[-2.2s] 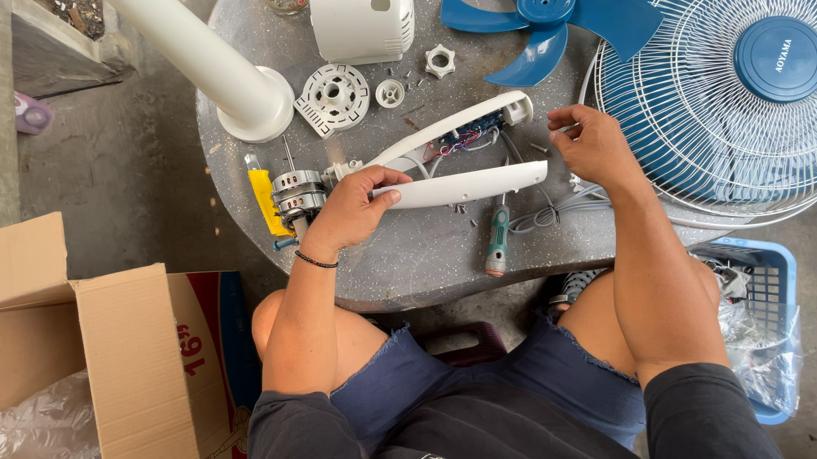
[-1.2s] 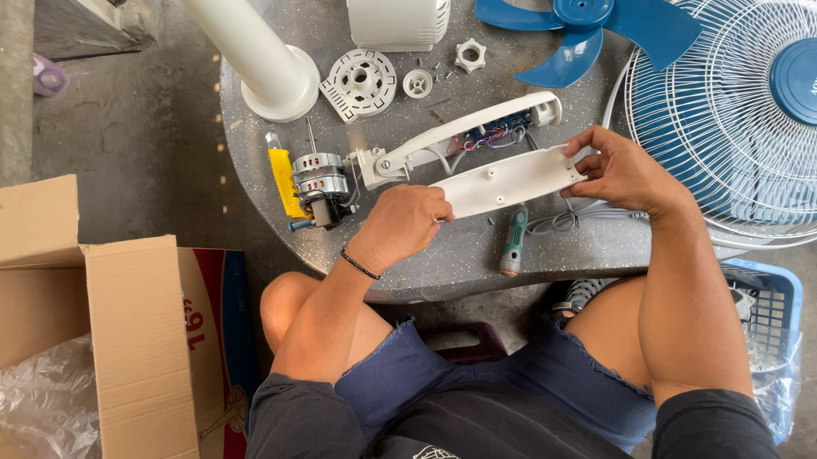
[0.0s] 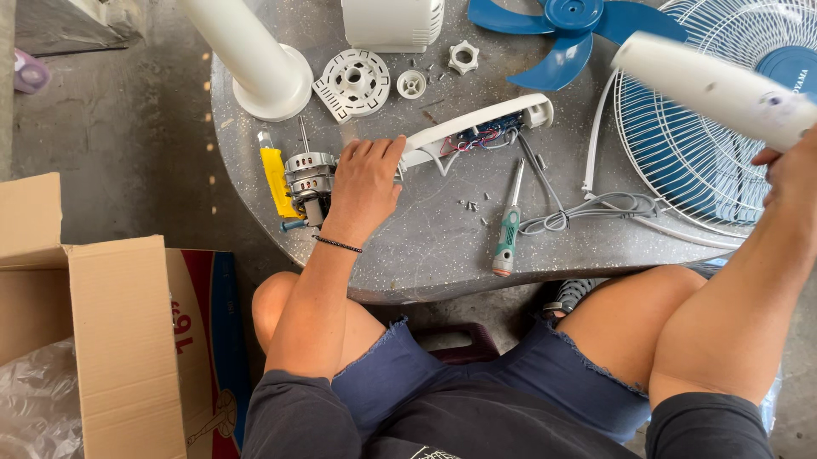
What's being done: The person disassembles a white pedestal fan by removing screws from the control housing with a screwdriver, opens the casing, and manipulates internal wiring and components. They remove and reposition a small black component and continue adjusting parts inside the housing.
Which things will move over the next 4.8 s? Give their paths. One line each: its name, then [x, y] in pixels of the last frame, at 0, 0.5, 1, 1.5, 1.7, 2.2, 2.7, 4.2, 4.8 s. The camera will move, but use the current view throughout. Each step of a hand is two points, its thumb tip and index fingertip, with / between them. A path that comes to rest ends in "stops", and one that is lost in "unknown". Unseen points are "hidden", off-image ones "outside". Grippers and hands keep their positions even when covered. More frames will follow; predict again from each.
white plastic housing cover: [715, 89] [758, 82] stops
white fan control housing with motor: [449, 135] [447, 131] [443, 131] [435, 133] [432, 138] [422, 133] [413, 138] stops
green-handled screwdriver: [509, 228] [509, 228] [509, 228] [509, 228] [509, 228] [509, 228] [509, 228] [560, 226] [563, 239]
bundled gray power cord: [566, 214] [566, 214] [566, 214] [566, 214] [566, 214] [566, 202] [583, 152] [586, 120] [586, 120]
left hand: [397, 188]/[401, 138] [393, 175]/[405, 135] [394, 179]/[400, 130] [383, 177]/[388, 127] [385, 177]/[388, 127] [372, 175]/[375, 125] [362, 178]/[369, 131] [362, 182]/[366, 130] [463, 218]/[460, 186]
right hand: outside/[769, 127] outside/[781, 152] [591, 140]/[603, 133] [561, 196]/[579, 190] [563, 205]/[573, 189] [580, 203]/[575, 187] [593, 136]/[580, 126] [557, 239]/[572, 236] [569, 250]/[567, 248]

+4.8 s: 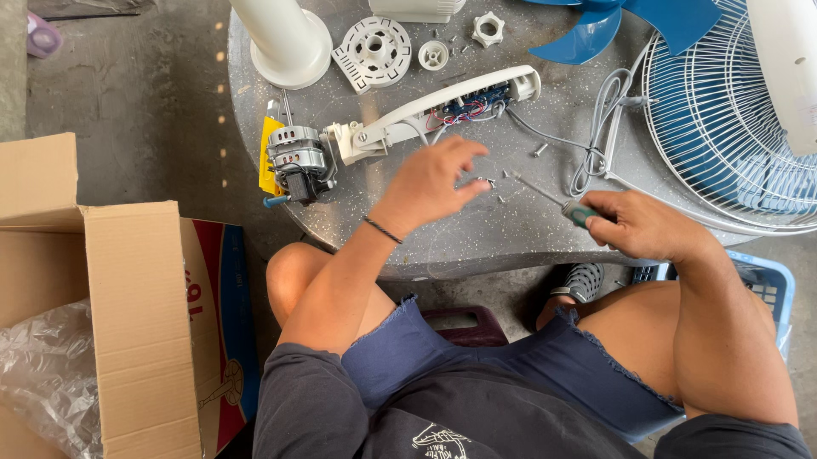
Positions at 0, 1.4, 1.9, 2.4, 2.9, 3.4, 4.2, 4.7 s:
green-handled screwdriver: [582, 214] [537, 243] [539, 242] [540, 239] [541, 241] [541, 245] [533, 245] [496, 246]
short metal pin: [540, 149] [565, 139] [543, 91] [540, 91] [540, 91] [554, 39] [510, 19] [510, 19]
left hand: [483, 189]/[482, 157] [489, 220]/[483, 217] [488, 220]/[483, 215] [489, 218]/[484, 215] [490, 218]/[485, 215] [490, 220]/[486, 215] [487, 219]/[486, 221] [453, 214]/[452, 218]
right hand: [589, 226]/[585, 225] [549, 151]/[555, 144] [547, 103]/[551, 96] [542, 103]/[545, 98] [542, 104]/[545, 99] [562, 54]/[564, 49] [561, 52]/[565, 41] [499, 186]/[494, 157]

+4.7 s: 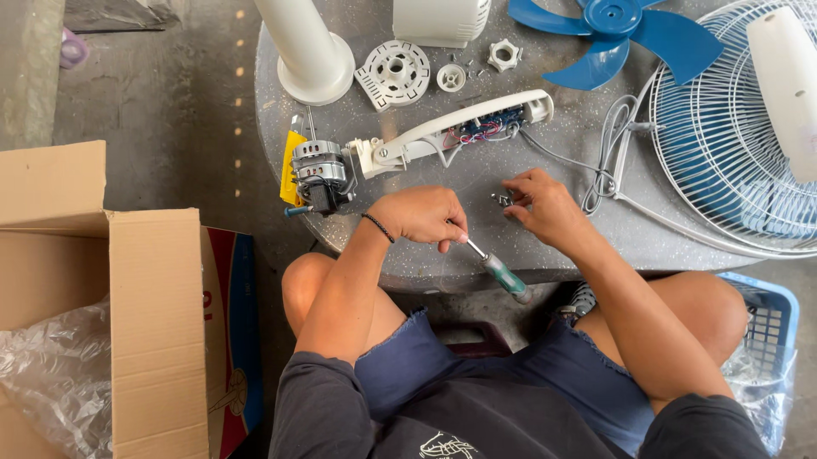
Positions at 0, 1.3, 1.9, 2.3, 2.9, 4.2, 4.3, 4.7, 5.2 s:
green-handled screwdriver: [503, 273] [493, 269] [492, 270] [482, 238] [457, 249] stops
bunch of small silver screws: [503, 200] [514, 192] [514, 198] [512, 191] [498, 198] hidden hidden hidden [350, 111]
left hand: [461, 239]/[460, 242] [462, 238]/[459, 239] [456, 229]/[454, 228] [435, 208]/[433, 206] [483, 235]/[476, 226] [319, 118]/[322, 114] [315, 108]/[318, 108] [315, 102]/[317, 100] [317, 98]/[309, 82]
right hand: [506, 212]/[502, 183] [527, 188]/[522, 181] [520, 208]/[512, 199] [517, 198]/[515, 190] [499, 202]/[497, 196] [344, 125]/[338, 119] [342, 127]/[345, 124] [343, 110]/[335, 112] [449, 115]/[454, 106]

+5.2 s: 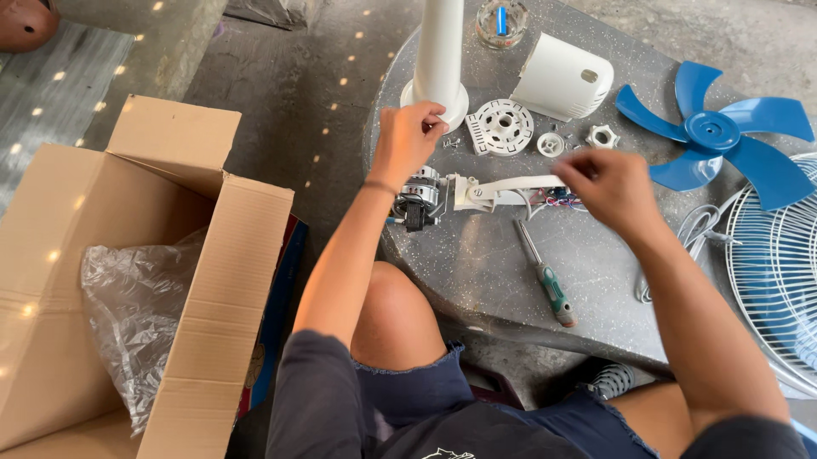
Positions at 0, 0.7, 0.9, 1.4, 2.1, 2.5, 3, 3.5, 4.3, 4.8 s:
green-handled screwdriver: [550, 286] [611, 295] [626, 285] [627, 273] [616, 268] [613, 268] [614, 268] [611, 262] [600, 256] [597, 254]
left hand: [445, 127]/[442, 112] [557, 218]/[554, 211] [538, 223]/[543, 182] [511, 214]/[532, 177] [517, 179]/[523, 167] [517, 177]/[523, 166] [517, 176]/[522, 165] [518, 185]/[526, 169] stops
right hand: [560, 171]/[563, 165] [593, 304]/[605, 294] [610, 295]/[616, 290] [613, 287]/[611, 281] [607, 281]/[599, 277] [604, 281]/[598, 278] [604, 282]/[598, 276] [601, 273]/[594, 267] [588, 268]/[582, 264] [587, 264]/[576, 263]

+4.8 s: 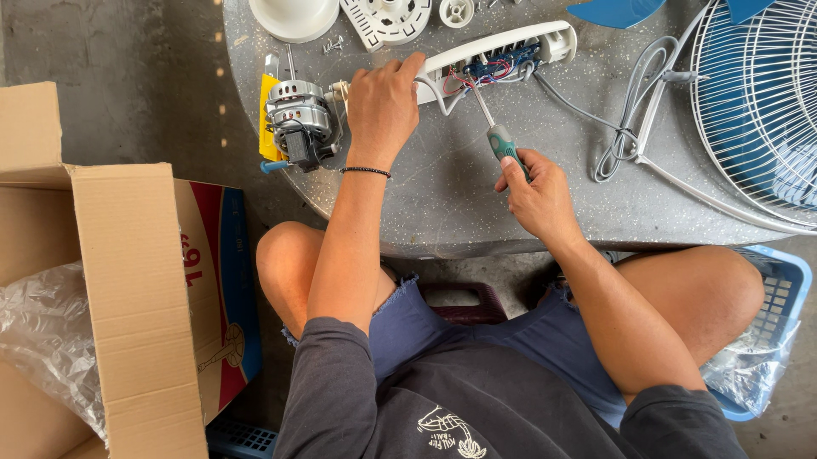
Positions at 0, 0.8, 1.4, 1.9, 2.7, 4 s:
green-handled screwdriver: [504, 148] [506, 147] [498, 144] [505, 147] [504, 147] [560, 188]
left hand: [413, 83]/[418, 57] [411, 86]/[420, 63] [409, 82]/[417, 55] [412, 85]/[418, 55] [409, 99]/[417, 53] [466, 154]/[470, 140]
right hand: [506, 160]/[498, 161] [504, 163]/[519, 134] [484, 184]/[514, 151] [503, 168]/[538, 137] [507, 163]/[519, 139] [563, 212]/[581, 185]

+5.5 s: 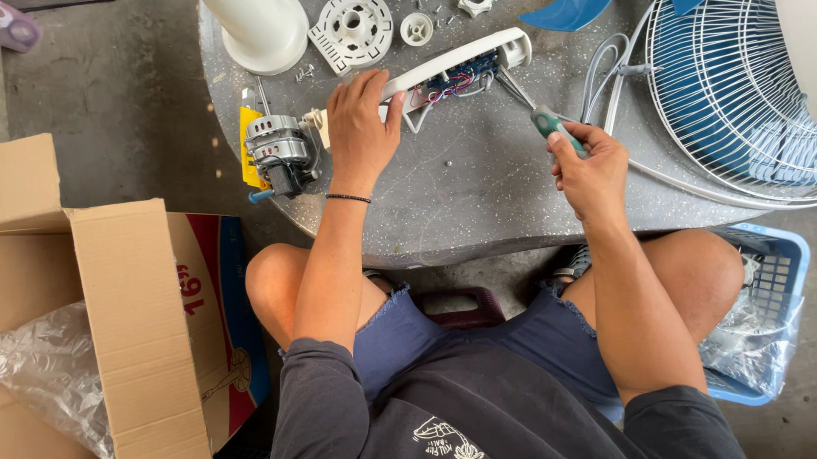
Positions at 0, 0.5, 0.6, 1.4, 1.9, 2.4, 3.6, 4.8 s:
green-handled screwdriver: [553, 128] [539, 122] [538, 120] [531, 122] [544, 116] [545, 117] [541, 142] [539, 187]
left hand: [402, 93]/[385, 73] [397, 87]/[387, 75] [397, 87]/[387, 76] [401, 91]/[391, 75] [399, 89]/[390, 76] [399, 88]/[389, 74] [399, 87]/[390, 74] [445, 171]/[442, 164]
right hand: [551, 135]/[556, 129] [542, 126]/[542, 127] [542, 127]/[542, 126] [532, 131]/[529, 126] [536, 135]/[560, 119] [545, 133]/[576, 112] [536, 160]/[550, 132] [551, 200]/[541, 173]

